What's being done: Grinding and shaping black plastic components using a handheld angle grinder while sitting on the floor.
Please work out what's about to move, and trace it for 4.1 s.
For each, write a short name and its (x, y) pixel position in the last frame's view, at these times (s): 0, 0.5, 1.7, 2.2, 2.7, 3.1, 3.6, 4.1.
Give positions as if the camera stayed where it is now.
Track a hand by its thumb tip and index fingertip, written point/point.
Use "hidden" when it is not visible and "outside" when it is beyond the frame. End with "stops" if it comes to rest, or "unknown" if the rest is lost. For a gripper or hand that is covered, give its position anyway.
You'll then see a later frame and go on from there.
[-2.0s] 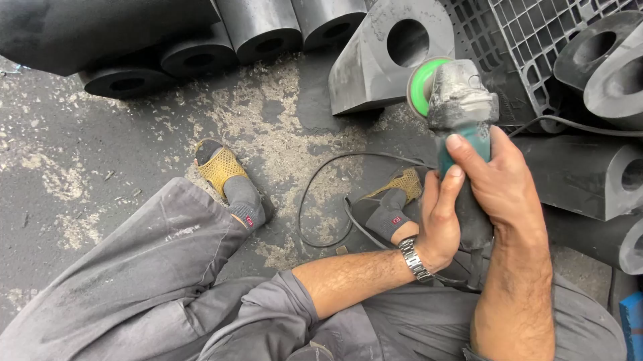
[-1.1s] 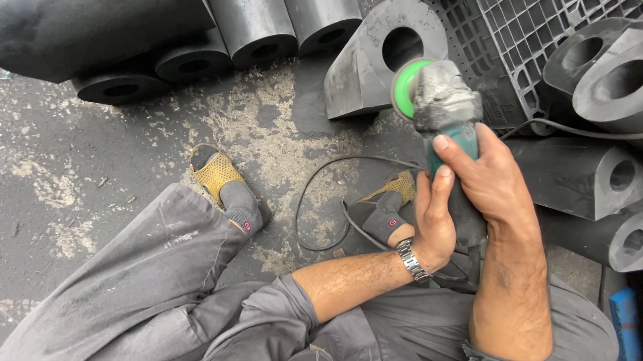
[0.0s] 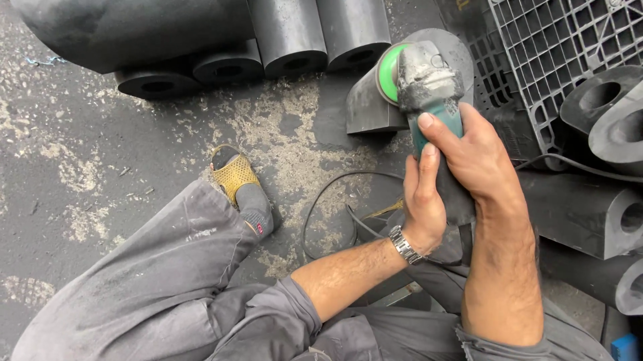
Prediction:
teal angle grinder with green disc: (439, 122) (445, 116) (487, 105) (476, 154) (492, 169) (492, 157) (489, 164) (472, 161)
left hand: (427, 151)/(440, 155) (431, 143)/(445, 149) (475, 122)/(472, 133) (465, 171)/(464, 177) (482, 187)/(474, 193) (481, 175)/(481, 184) (477, 186)/(478, 193) (458, 186)/(471, 187)
right hand: (425, 119)/(432, 119) (432, 109)/(438, 109) (488, 84)/(474, 95) (478, 141)/(466, 146) (493, 156)/(483, 156) (493, 143)/(484, 145) (486, 155)/(481, 155) (464, 154)/(466, 153)

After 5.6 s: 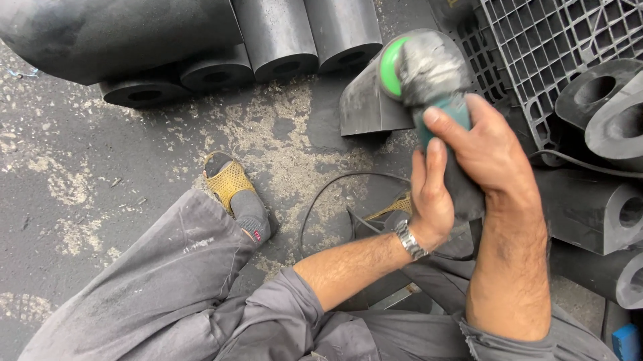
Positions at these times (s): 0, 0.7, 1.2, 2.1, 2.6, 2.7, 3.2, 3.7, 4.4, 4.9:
teal angle grinder with green disc: (444, 118) (488, 97) (481, 107) (497, 146) (503, 185) (501, 186) (496, 181) (496, 173) (504, 160) (500, 171)
left hand: (432, 146)/(448, 142) (478, 119)/(477, 128) (471, 129)/(471, 136) (489, 168)/(487, 174) (502, 210)/(490, 202) (496, 211)/(488, 203) (492, 204)/(484, 199) (491, 195)/(482, 192) (494, 185)/(487, 184) (491, 196)/(488, 189)
right hand: (430, 113)/(437, 113) (487, 81)/(475, 93) (484, 91)/(470, 103) (500, 133)/(489, 136) (514, 176)/(490, 178) (508, 176)/(489, 176) (504, 167)/(483, 171) (503, 160)/(483, 162) (509, 148)/(490, 152) (500, 161)/(486, 163)

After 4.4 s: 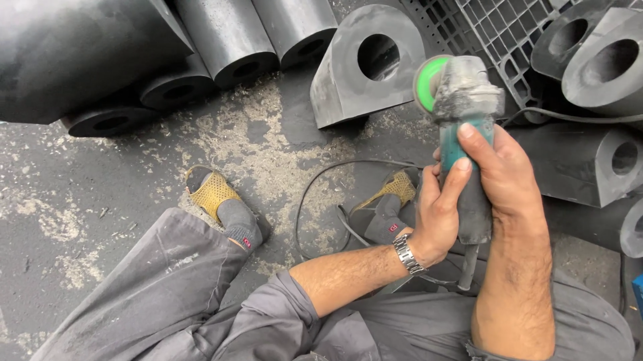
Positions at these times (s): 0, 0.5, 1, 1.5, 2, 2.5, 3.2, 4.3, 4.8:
teal angle grinder with green disc: (466, 138) (464, 150) (449, 157) (469, 160) (472, 158) (473, 159) (449, 126) (449, 131) (458, 130)
left hand: (459, 166)/(457, 164) (456, 177)/(457, 169) (444, 184)/(452, 172) (463, 187)/(464, 179) (467, 183)/(466, 178) (468, 186)/(468, 181) (443, 153)/(446, 150) (447, 157)/(446, 155) (452, 156)/(447, 155)
right hand: (465, 126)/(451, 132) (459, 141)/(449, 143) (444, 149)/(439, 144) (467, 152)/(455, 152) (472, 150)/(460, 150) (471, 151)/(459, 151) (447, 117)/(439, 118) (448, 121)/(437, 122) (457, 118)/(442, 120)

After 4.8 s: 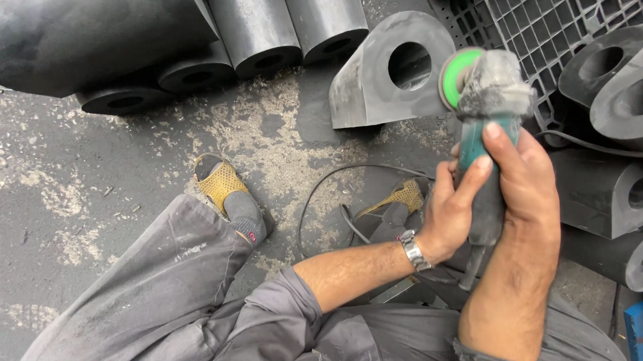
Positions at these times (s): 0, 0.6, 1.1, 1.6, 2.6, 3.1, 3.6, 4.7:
teal angle grinder with green disc: (489, 137) (470, 104) (451, 96) (425, 101) (450, 80) (517, 130) (426, 113) (465, 117)
left hand: (481, 163)/(473, 162) (460, 131)/(462, 131) (443, 125)/(451, 119) (422, 130)/(430, 110) (441, 113)/(446, 117) (515, 155)/(466, 146) (419, 140)/(396, 163) (456, 139)/(426, 159)
right hand: (492, 125)/(473, 126) (470, 91)/(456, 94) (442, 87)/(438, 89) (418, 94)/(413, 89) (449, 69)/(435, 83) (534, 129)/(505, 123) (428, 109)/(413, 99) (481, 109)/(453, 105)

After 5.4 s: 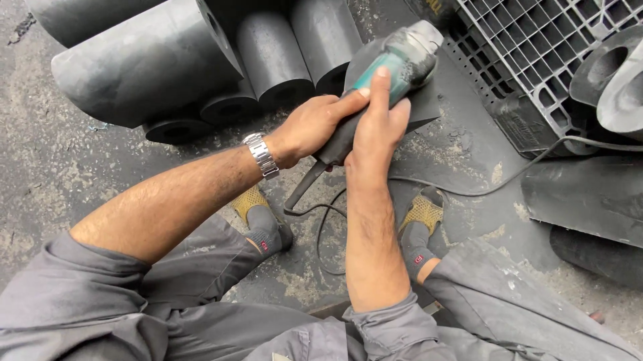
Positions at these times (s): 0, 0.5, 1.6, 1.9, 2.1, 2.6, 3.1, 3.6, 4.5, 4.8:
teal angle grinder with green disc: (377, 82) (369, 85) (545, 205) (552, 165) (504, 114) (443, 80) (429, 77) (415, 81) (403, 97) (418, 84)
left hand: (360, 92)/(355, 127) (351, 88)/(349, 135) (434, 114)/(434, 69) (317, 62)/(302, 65) (358, 119)/(359, 121) (472, 143)/(468, 151) (443, 134)/(459, 131) (435, 137)/(443, 122) (418, 148)/(421, 126) (443, 139)/(463, 132)
right hand: (383, 67)/(374, 72) (382, 74)/(371, 78) (573, 210)/(545, 181) (571, 169)/(531, 145) (502, 117)/(492, 112) (423, 95)/(436, 68) (410, 94)/(421, 66) (396, 104)/(408, 62) (393, 125)/(405, 64) (399, 114)/(421, 49)

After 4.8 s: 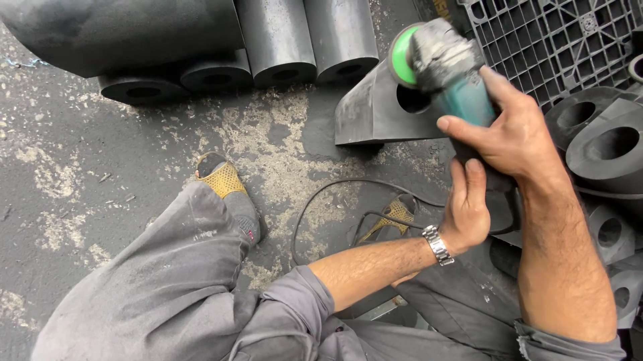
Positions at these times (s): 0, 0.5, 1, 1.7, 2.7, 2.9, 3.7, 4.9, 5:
teal angle grinder with green disc: (464, 100) (458, 114) (468, 96) (490, 93) (468, 116) (479, 85) (535, 109) (603, 163) (597, 163)
left hand: (475, 161)/(478, 155) (474, 174)/(474, 151) (468, 162)/(479, 153) (489, 152)/(492, 157) (484, 168)/(490, 152) (482, 151)/(492, 146) (422, 100)/(401, 65) (365, 68)/(347, 49) (426, 105)/(409, 84)
right hand: (443, 126)/(480, 67) (437, 142)/(471, 75) (443, 122)/(487, 59) (465, 114)/(487, 68) (449, 145)/(475, 74) (456, 111)/(494, 47) (523, 118)/(534, 97) (609, 167)/(600, 154) (600, 168)/(590, 158)

